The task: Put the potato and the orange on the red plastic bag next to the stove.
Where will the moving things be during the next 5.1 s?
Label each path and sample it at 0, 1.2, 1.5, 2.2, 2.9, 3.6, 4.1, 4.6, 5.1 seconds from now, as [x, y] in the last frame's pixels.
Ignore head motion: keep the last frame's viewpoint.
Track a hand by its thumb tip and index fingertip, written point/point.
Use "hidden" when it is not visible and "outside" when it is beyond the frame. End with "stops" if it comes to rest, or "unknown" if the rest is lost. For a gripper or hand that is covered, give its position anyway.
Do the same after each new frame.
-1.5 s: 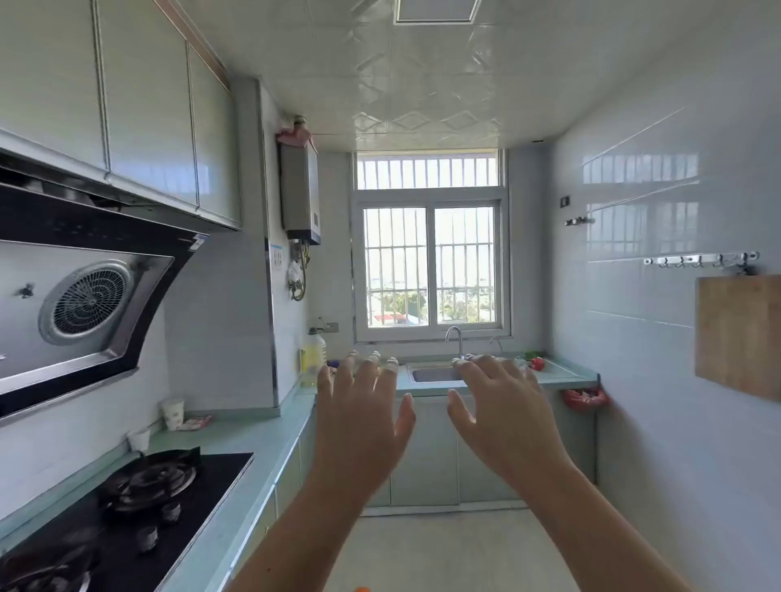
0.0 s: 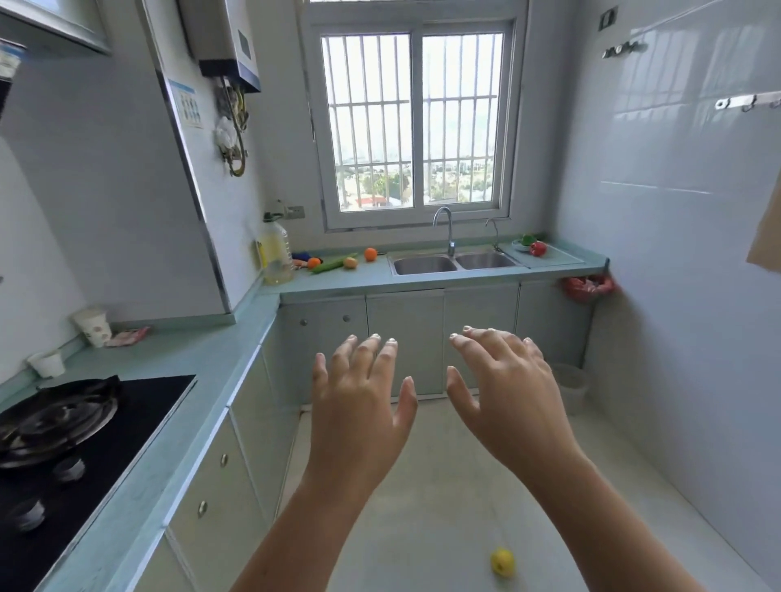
left hand: [407, 379]/[389, 351] [349, 270]/[344, 268] [368, 259]/[364, 257] [395, 237]/[390, 236] [356, 236]/[351, 238] [356, 246]/[352, 249] [357, 259]/[350, 260] stops
right hand: [454, 369]/[458, 348] [367, 258]/[370, 256] [384, 247]/[387, 246] [406, 228]/[408, 228] [367, 230]/[369, 231] [367, 237]/[369, 238] [369, 251]/[370, 246] [366, 257]/[367, 248] [367, 258]/[367, 250]

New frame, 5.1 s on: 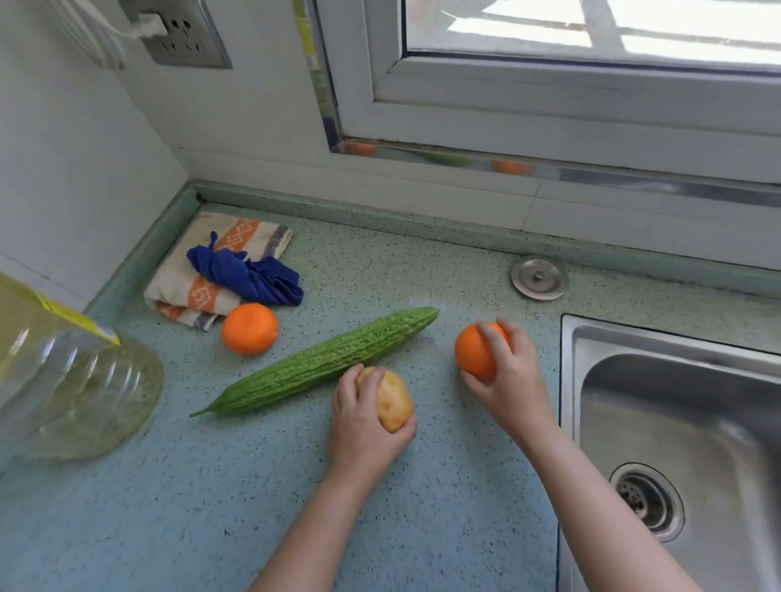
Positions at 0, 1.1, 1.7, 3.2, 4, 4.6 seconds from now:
yellow-brown potato: [386, 398] outside hidden hidden hidden hidden
orange: [482, 350] outside hidden hidden hidden hidden
left hand: [415, 412]/[383, 365] outside unknown
right hand: [464, 374]/[478, 324] outside unknown

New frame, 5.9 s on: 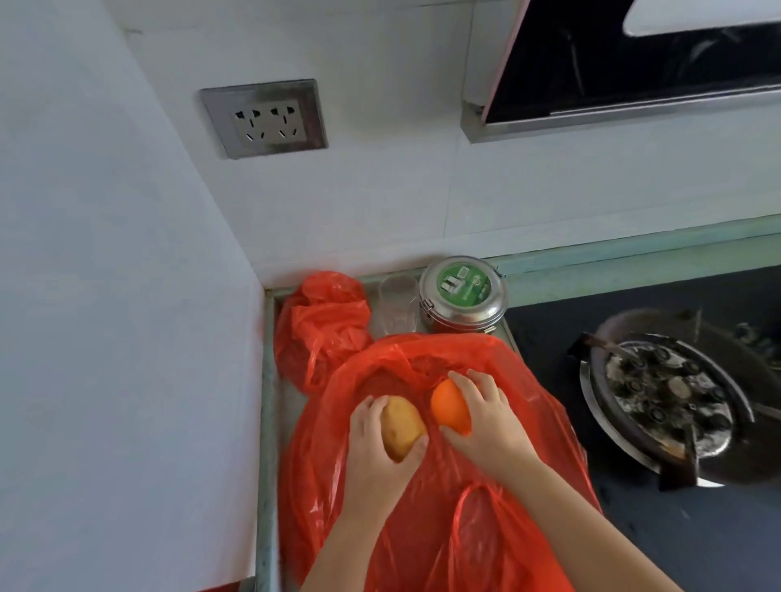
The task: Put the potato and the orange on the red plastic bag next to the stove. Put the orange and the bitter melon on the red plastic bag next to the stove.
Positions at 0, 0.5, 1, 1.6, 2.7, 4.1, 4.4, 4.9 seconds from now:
left hand: [428, 436]/[390, 396] [440, 430]/[389, 380] [453, 449]/[420, 404] outside/[630, 540] unknown
right hand: [439, 422]/[450, 364] [431, 416]/[444, 358] [480, 442]/[488, 388] outside/[715, 576] unknown

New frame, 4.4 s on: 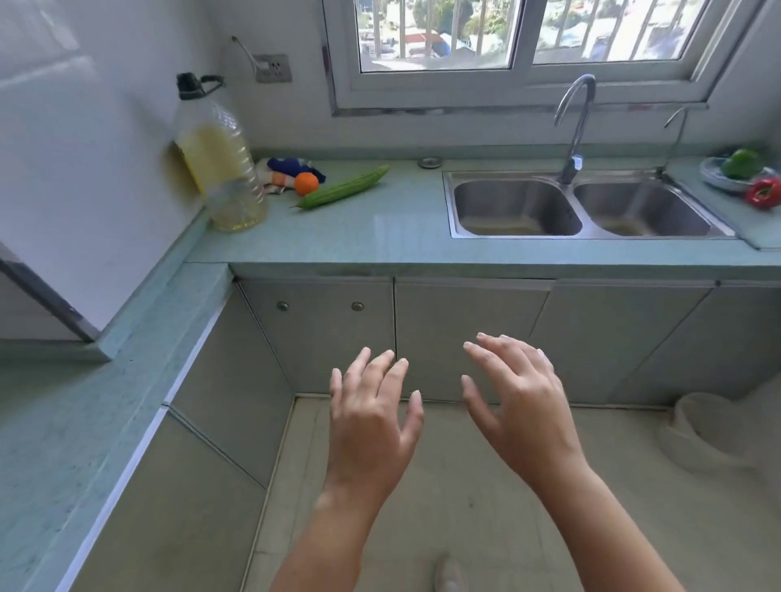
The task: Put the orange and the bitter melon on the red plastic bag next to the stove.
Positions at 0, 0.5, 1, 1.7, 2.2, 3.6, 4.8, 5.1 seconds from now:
orange: [306, 183] [306, 183] [306, 183] [306, 183] [306, 183] [304, 174] [309, 231] [297, 260]
green bitter melon: [343, 189] [343, 189] [343, 189] [343, 189] [343, 189] [356, 195] [344, 194] [318, 205]
left hand: [413, 391]/[402, 364] [417, 259]/[405, 250] [369, 202]/[362, 199] [307, 167]/[303, 168] [311, 180]/[302, 174] [314, 171]/[300, 160] [319, 219]/[294, 216] [307, 245]/[277, 244]
right hand: [470, 375]/[469, 348] [465, 236]/[462, 225] [396, 181]/[397, 177] [331, 167]/[332, 159] [334, 188]/[333, 177] [348, 206]/[344, 194] [336, 205]/[323, 193] [314, 220]/[296, 206]

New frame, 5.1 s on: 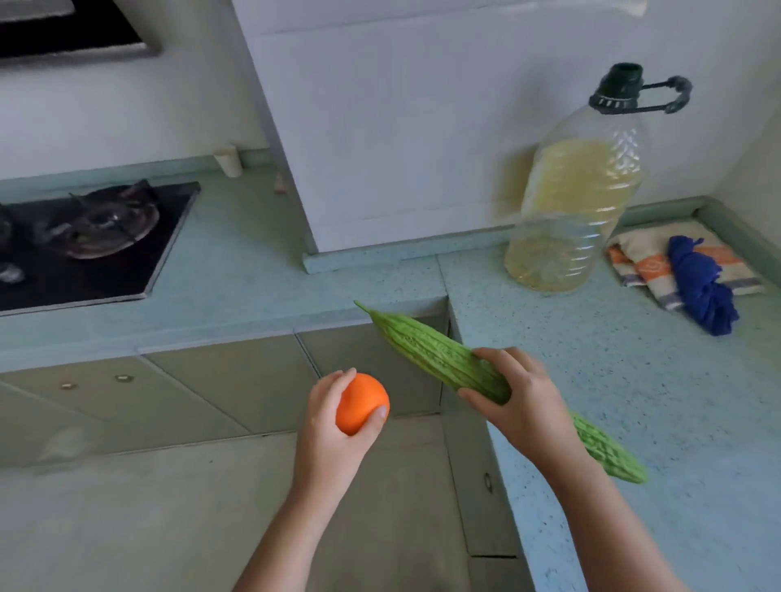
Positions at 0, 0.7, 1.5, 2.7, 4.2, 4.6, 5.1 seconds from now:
orange: [360, 404] [33, 501] outside outside outside outside outside
green bitter melon: [498, 387] [197, 407] outside outside outside outside outside
left hand: [385, 408]/[360, 368] [71, 488]/[39, 455] outside outside outside outside outside
right hand: [461, 393]/[472, 353] [177, 430]/[174, 382] outside outside outside outside outside

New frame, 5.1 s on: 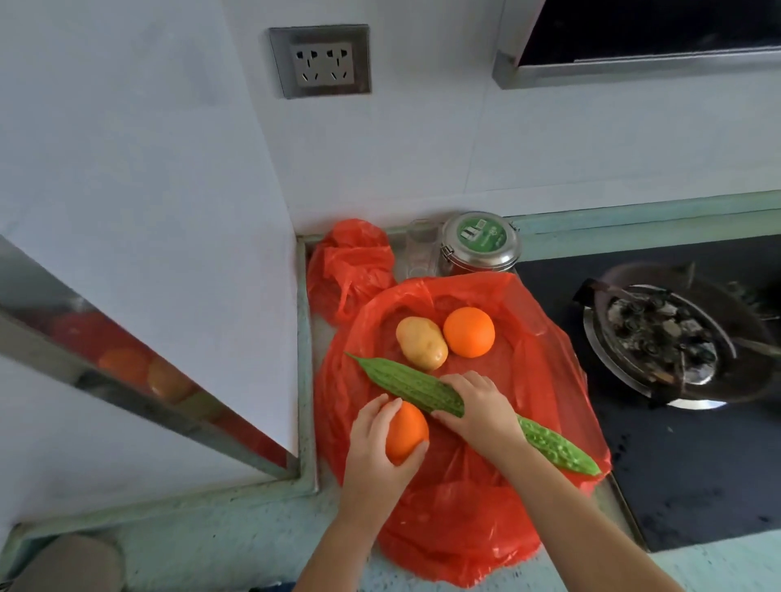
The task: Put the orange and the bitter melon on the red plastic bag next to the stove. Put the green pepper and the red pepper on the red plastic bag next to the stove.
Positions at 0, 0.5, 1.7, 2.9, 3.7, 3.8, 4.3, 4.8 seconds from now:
orange: [402, 431] [400, 423] [443, 464] hidden hidden hidden hidden hidden
green bitter melon: [472, 409] [468, 406] [508, 440] hidden hidden hidden hidden hidden
left hand: [428, 439]/[404, 398] [431, 436]/[401, 392] [682, 547]/[664, 490] unknown
right hand: [431, 410]/[438, 376] [428, 409]/[438, 371] [765, 588]/outside unknown

